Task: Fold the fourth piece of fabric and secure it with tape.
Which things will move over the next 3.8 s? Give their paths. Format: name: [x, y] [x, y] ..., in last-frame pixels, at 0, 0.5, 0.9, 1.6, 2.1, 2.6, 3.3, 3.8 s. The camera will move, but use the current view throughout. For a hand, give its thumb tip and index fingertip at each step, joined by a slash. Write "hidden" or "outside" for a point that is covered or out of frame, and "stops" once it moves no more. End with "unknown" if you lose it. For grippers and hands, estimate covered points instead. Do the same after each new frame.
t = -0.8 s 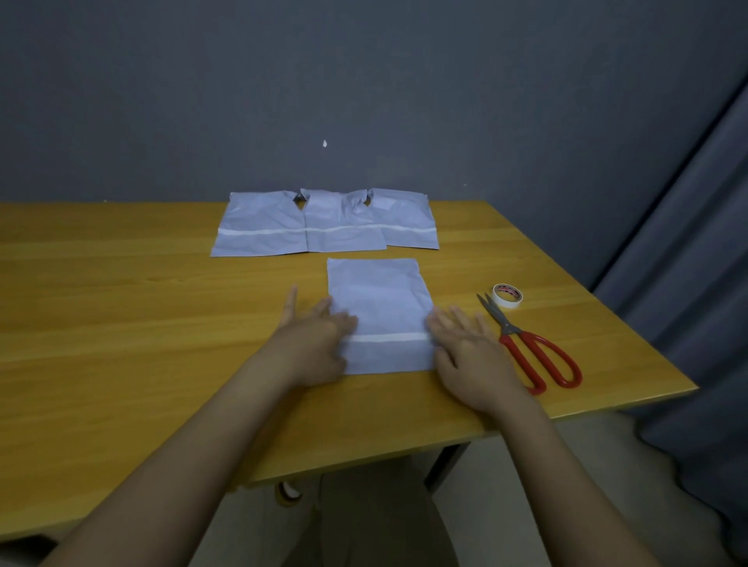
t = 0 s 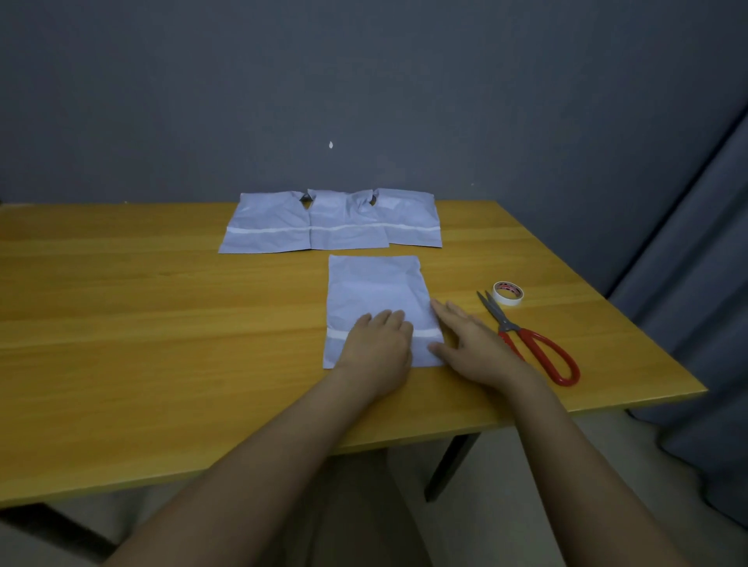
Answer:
pale lavender fabric piece with white tape stripe: [380, 309] [380, 309] [380, 309] [373, 313] [366, 316] [254, 319] [172, 272] [194, 238]
left hand: [408, 339]/[408, 311] [431, 348]/[435, 325] [404, 348]/[402, 325] [343, 310]/[337, 306] [346, 296]/[342, 276] [222, 287]/[220, 274] [121, 244]/[128, 240] [149, 210]/[157, 209]
right hand: [428, 343]/[431, 295] [426, 348]/[422, 313] [425, 345]/[422, 314] [408, 315]/[419, 313] [363, 298]/[358, 271] [244, 293]/[242, 279] [161, 245]/[153, 234] [185, 214]/[181, 204]

